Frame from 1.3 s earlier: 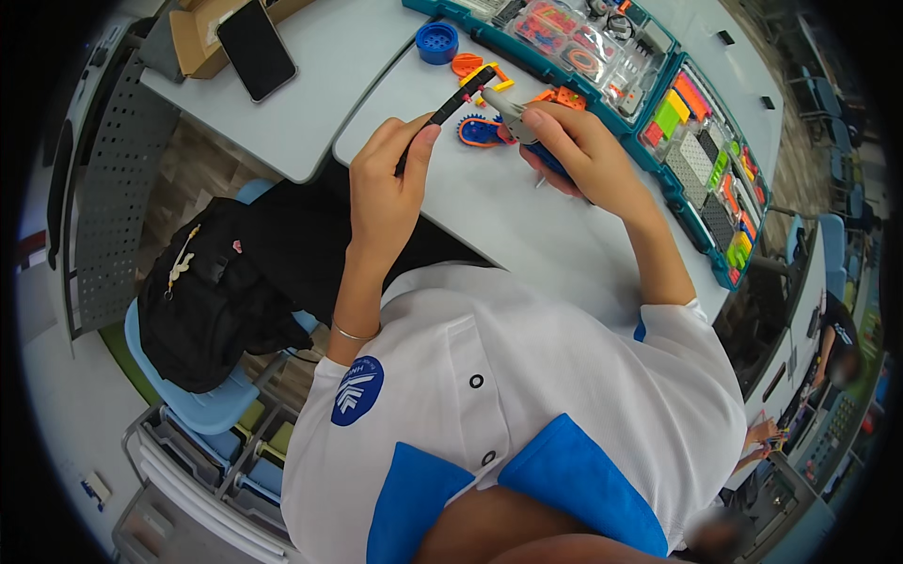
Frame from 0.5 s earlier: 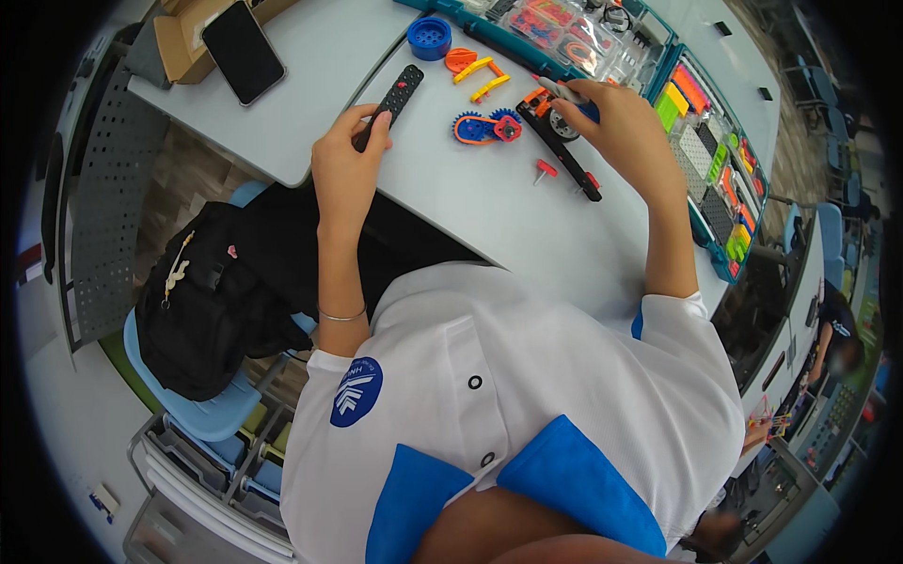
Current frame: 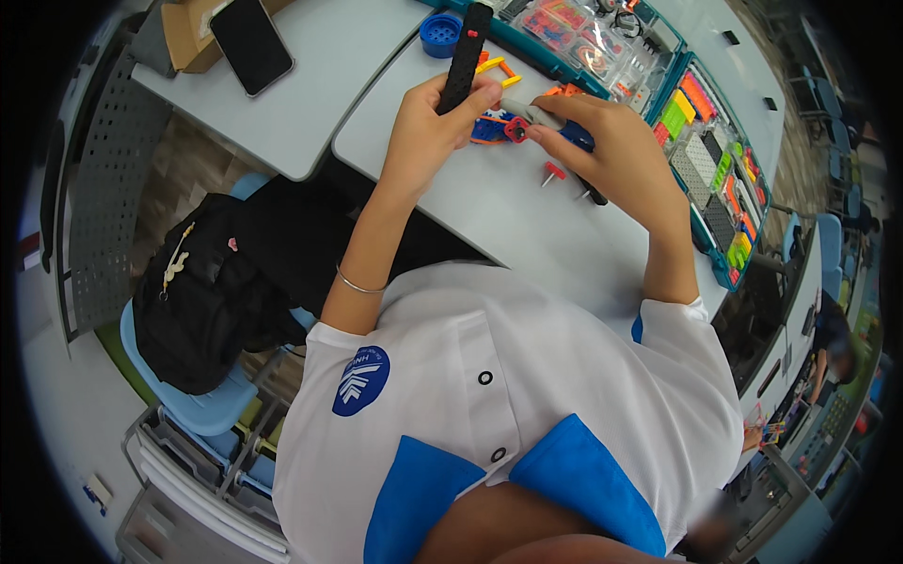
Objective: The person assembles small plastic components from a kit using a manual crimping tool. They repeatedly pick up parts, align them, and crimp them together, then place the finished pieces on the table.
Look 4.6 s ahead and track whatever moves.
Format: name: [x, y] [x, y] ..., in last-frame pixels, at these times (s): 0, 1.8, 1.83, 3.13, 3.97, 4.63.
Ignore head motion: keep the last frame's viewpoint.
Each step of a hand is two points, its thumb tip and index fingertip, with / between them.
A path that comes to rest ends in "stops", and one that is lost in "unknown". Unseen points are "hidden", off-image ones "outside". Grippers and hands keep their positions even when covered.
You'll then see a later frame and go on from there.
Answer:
grey pliers with blue handles: [560, 128] [566, 100] [563, 98] [576, 96] [616, 112] [557, 107]
black perforated strip: [464, 61] [491, 71] [490, 70] [377, 94] stops
blue gear: [485, 130] [485, 130] [485, 130] [485, 130] [485, 130] [514, 157]
orange rubber band: [494, 130] [494, 130] [494, 130] [494, 130] [494, 130] [519, 149]
red square plate: [518, 130] [518, 130] [518, 130] [518, 130] [518, 130] [502, 112]
small red rivet pin: [473, 34] [505, 58] [504, 56] hidden hidden hidden
left hand: [493, 88]/[493, 91] [490, 92]/[480, 103] [486, 90]/[476, 101] [465, 71]/[471, 61] [510, 106]/[512, 88] [522, 133]/[517, 91]
right hand: [535, 136]/[545, 104] [539, 105]/[547, 84] [540, 103]/[547, 86] [559, 104]/[560, 89] [593, 117]/[601, 97] [533, 133]/[523, 90]

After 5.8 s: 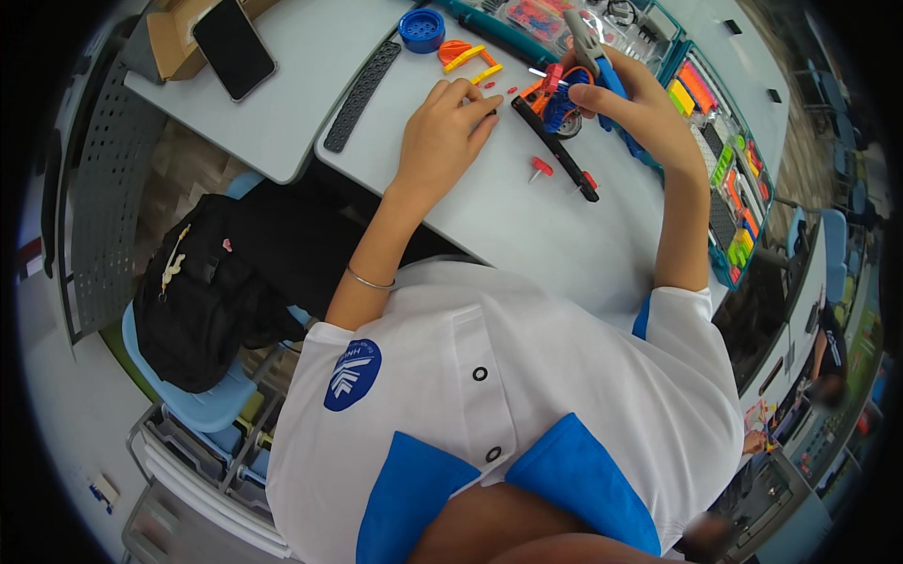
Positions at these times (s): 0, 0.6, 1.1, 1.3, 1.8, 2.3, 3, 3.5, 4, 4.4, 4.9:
grey pliers with blue handles: [601, 68] [562, 105] [549, 112] [543, 113] [525, 120] [523, 130] [549, 90] [540, 108] [536, 108] [533, 104] [525, 116]
blue gear: [557, 116] [523, 164] [511, 182] [507, 176] [490, 115] [489, 81] [501, 110] [490, 115] [491, 119] [495, 113] [491, 109]
blue gear: [571, 85] [538, 126] [528, 138] [525, 141] [497, 127] [465, 112] [452, 123] [462, 142] [464, 152] [468, 140] [470, 126]
orange rubber band: [563, 89] [536, 144] [522, 153] [523, 145] [510, 146] [495, 146] [468, 152] [473, 156] [478, 160] hidden hidden
red square plate: [552, 79] [515, 125] [504, 135] [504, 136] [478, 131] hidden hidden hidden hidden hidden hidden
short blue link beam: hidden hidden hidden hidden hidden [473, 100] [477, 113] [474, 128] [476, 128] [477, 125] [477, 118]
thin metal axle: [542, 75] [503, 122] hidden hidden hidden hidden hidden hidden hidden hidden hidden
left hand: [493, 121]/[499, 94] [519, 140]/[526, 103] [520, 143]/[511, 119] [516, 140]/[515, 117] [501, 135]/[481, 104] [471, 122]/[468, 80] [450, 113]/[468, 91] [491, 128]/[479, 95] [480, 119]/[479, 106] [486, 126]/[471, 110] [487, 129]/[471, 112]
right hand: [567, 93]/[562, 73] [537, 134]/[527, 112] [521, 152]/[516, 125] [517, 152]/[515, 123] [504, 141]/[505, 94] [492, 144]/[496, 94] [512, 115]/[507, 85] [499, 130]/[500, 92] [499, 132]/[498, 98] [498, 121]/[498, 95] [493, 124]/[507, 96]

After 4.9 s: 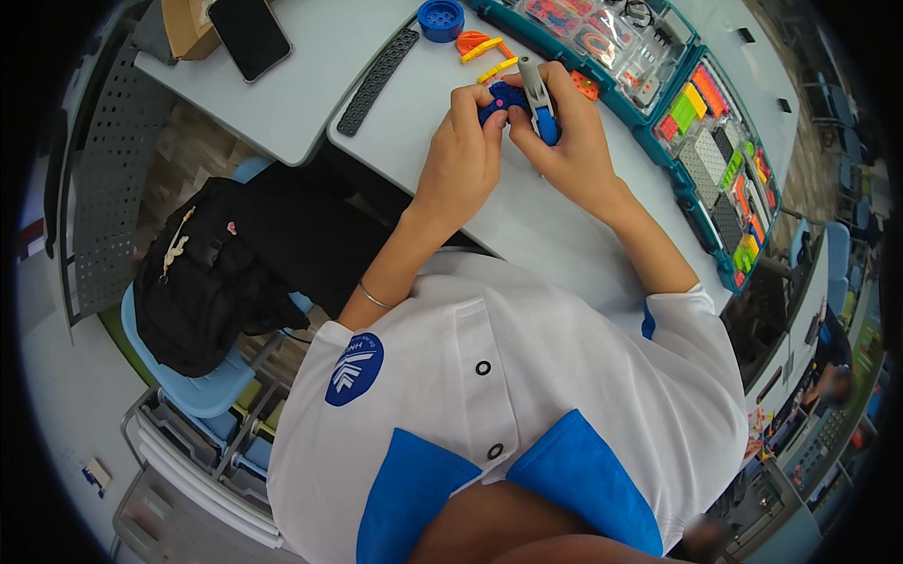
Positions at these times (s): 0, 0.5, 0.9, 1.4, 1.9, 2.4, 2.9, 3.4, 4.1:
grey pliers with blue handles: [540, 109] [565, 89] [516, 118] [502, 124] [503, 127] [510, 119] [548, 92] [548, 90] [534, 118]
blue gear: [506, 100] [522, 91] [498, 123] hidden hidden hidden [460, 137] stops
blue gear: [485, 116] [438, 127] [410, 126] [418, 130] [435, 128] [451, 127] [396, 114] [378, 110] [419, 118]
orange rubber band: hidden hidden [433, 146] [431, 157] [450, 159] [469, 162] [440, 143] [426, 143] hidden
red square plate: hidden [456, 141] [424, 136] [437, 139] [479, 137] [488, 134] [517, 101] [513, 103] [453, 89]
short blue link beam: [492, 109] [444, 99] [409, 100] [415, 106] [430, 109] [444, 112] [392, 103] [375, 97] [417, 109]
thin metal axle: hidden [461, 139] [456, 135] [450, 130] [444, 126] [438, 122] [432, 118] [416, 124] [453, 142]
small blue sleeve: hidden hidden hidden [461, 129] [476, 116] [490, 104] [504, 93] [505, 91] [466, 83]
left hand: [502, 120]/[486, 102] [440, 85]/[445, 93] [404, 88]/[420, 99] [404, 91]/[434, 102] [458, 95]/[472, 125] [446, 98]/[461, 129] [410, 85]/[419, 104] [405, 79]/[412, 89] [453, 94]/[444, 96]
right hand: [509, 114]/[524, 88] [533, 92]/[534, 67] [507, 129]/[505, 92] [464, 152]/[469, 104] [468, 152]/[476, 120] [476, 148]/[485, 129] [503, 119]/[514, 92] [502, 121]/[512, 89] [504, 132]/[503, 97]

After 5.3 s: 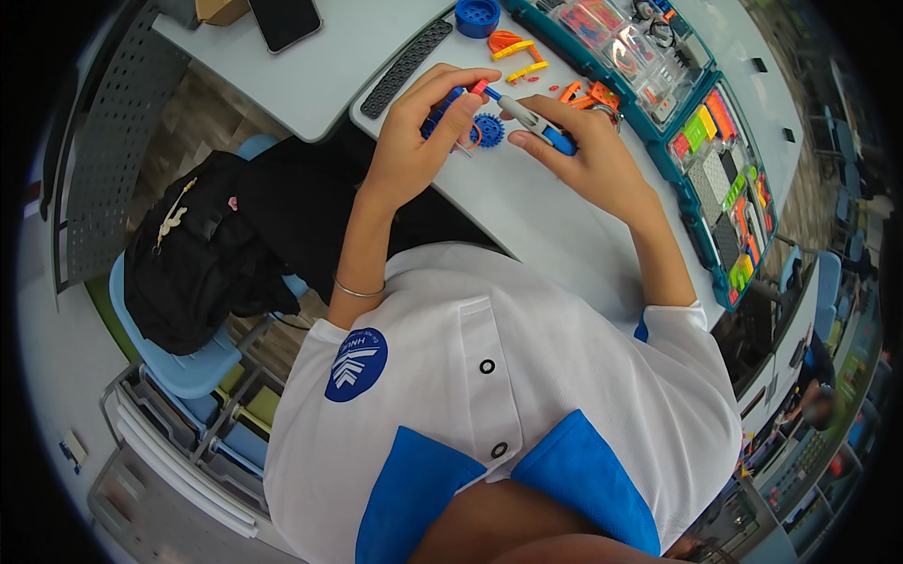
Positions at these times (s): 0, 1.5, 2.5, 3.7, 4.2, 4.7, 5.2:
grey pliers with blue handles: [543, 130] [603, 139] [586, 140] [446, 155] [467, 201] [506, 112] [514, 112]
blue gear: [437, 117] [506, 87] [428, 58] [381, 74] [438, 86] [431, 114] [441, 109]
orange rubber band: [473, 135] [434, 113] [434, 113] [416, 103] [442, 149] stops
red square plate: [478, 89] [514, 93] [459, 58] stops
short blue link beam: [446, 103] hidden [425, 55] [355, 97] [432, 87] [434, 98] [444, 92]
thin metal axle: [460, 147] hidden [436, 56] hidden hidden [452, 131] [465, 118]
small blue sleeve: [492, 93] hidden [532, 110] stops
left hand: [478, 98]/[495, 80] [525, 98]/[523, 80] [458, 63]/[445, 48] [392, 83]/[374, 59] [449, 93]/[434, 64] [423, 54]/[458, 77] [438, 70]/[471, 68]
right hand: [512, 144]/[516, 110] [584, 153]/[598, 117] [564, 156]/[572, 117] [453, 167]/[434, 110] [478, 212]/[467, 176] [475, 129]/[496, 101] [481, 128]/[502, 96]

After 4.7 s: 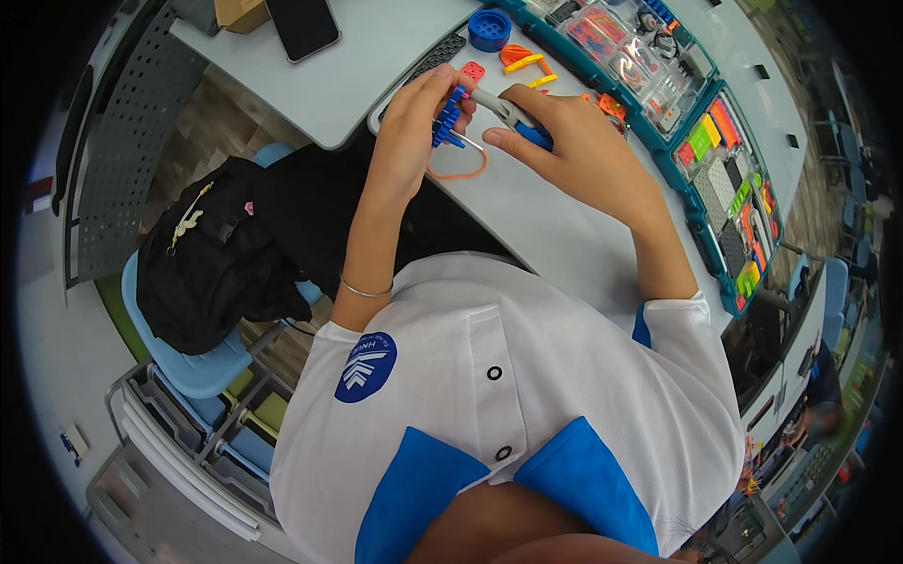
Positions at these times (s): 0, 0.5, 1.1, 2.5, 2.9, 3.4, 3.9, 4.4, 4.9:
grey pliers with blue handles: [519, 123] [526, 123] [529, 109] [564, 72] [544, 82] [551, 88] [554, 100] [564, 93] [547, 117]
blue gear: [447, 124] [458, 120] [459, 101] [480, 95] [492, 93] [500, 102] [506, 119] [488, 96] [485, 109]
short blue link beam: [450, 109] [460, 103] [462, 85] [464, 81] [470, 82] [475, 90] [477, 104] [462, 108] [451, 111]
thin metal axle: [467, 141] [480, 128] hidden [473, 106] [470, 107] [489, 107] [495, 125] [494, 76] [495, 83]
left hand: [440, 66]/[473, 89] [454, 82]/[486, 81] [467, 88]/[474, 67] [461, 82]/[462, 67] [454, 79]/[466, 65] [462, 89]/[478, 83] [459, 103]/[477, 93] [461, 115]/[458, 87] [476, 123]/[470, 80]
right hand: [490, 138]/[509, 112] [496, 138]/[515, 107] [503, 125]/[519, 101] [534, 94]/[535, 66] [507, 95]/[498, 77] [510, 105]/[506, 80] [512, 117]/[513, 109] [501, 120]/[491, 46] [498, 134]/[488, 63]

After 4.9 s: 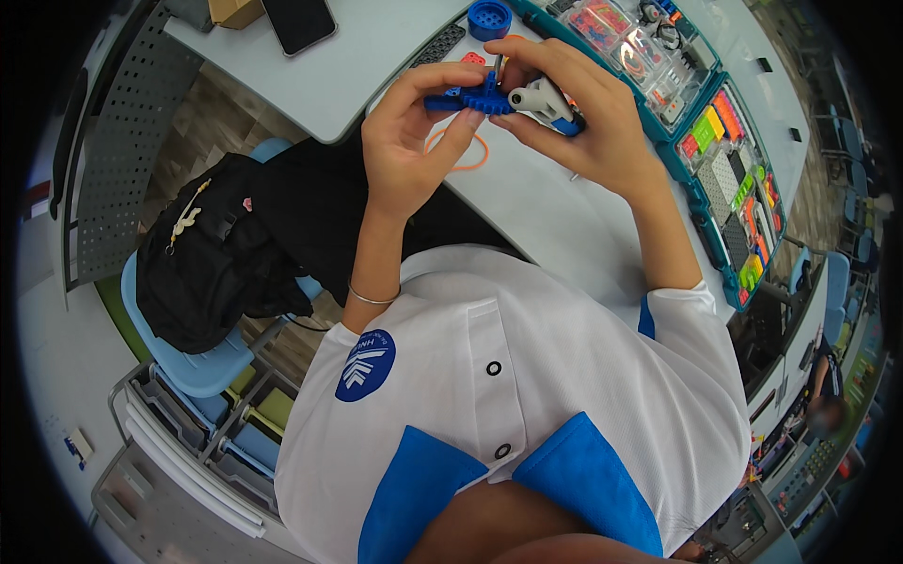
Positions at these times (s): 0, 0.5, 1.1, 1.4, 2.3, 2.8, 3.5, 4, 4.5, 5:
grey pliers with blue handles: [550, 109] [544, 94] [534, 87] [526, 91] [551, 88] [543, 105] [595, 54] [564, 82] [554, 87] [537, 93]
blue gear: [487, 100] [488, 81] [489, 71] [501, 80] hidden hidden [538, 104] [537, 104] [537, 101] [488, 102]
short blue link beam: [451, 103] [453, 72] [469, 84] [472, 80] [506, 103] [507, 112] [476, 89] [457, 76] [439, 102] hidden
thin metal axle: [497, 73] [496, 68] hidden hidden [512, 92] [506, 132] [483, 105] [498, 116] [498, 116] hidden
left hand: [478, 115]/[471, 70] [468, 84]/[479, 67] [494, 97]/[504, 124] [492, 99]/[492, 135] [495, 110]/[486, 147] [492, 116]/[470, 157] [479, 113]/[467, 106] [448, 93]/[442, 87] [427, 118]/[414, 116] [486, 112]/[493, 98]
right hand: [501, 126]/[490, 53] [494, 108]/[498, 58] [497, 89]/[503, 50] [503, 92]/[496, 55] [530, 100]/[515, 69] [517, 135]/[504, 92] [557, 63]/[568, 56] [540, 98]/[537, 59] [541, 99]/[535, 69] [501, 108]/[495, 65]

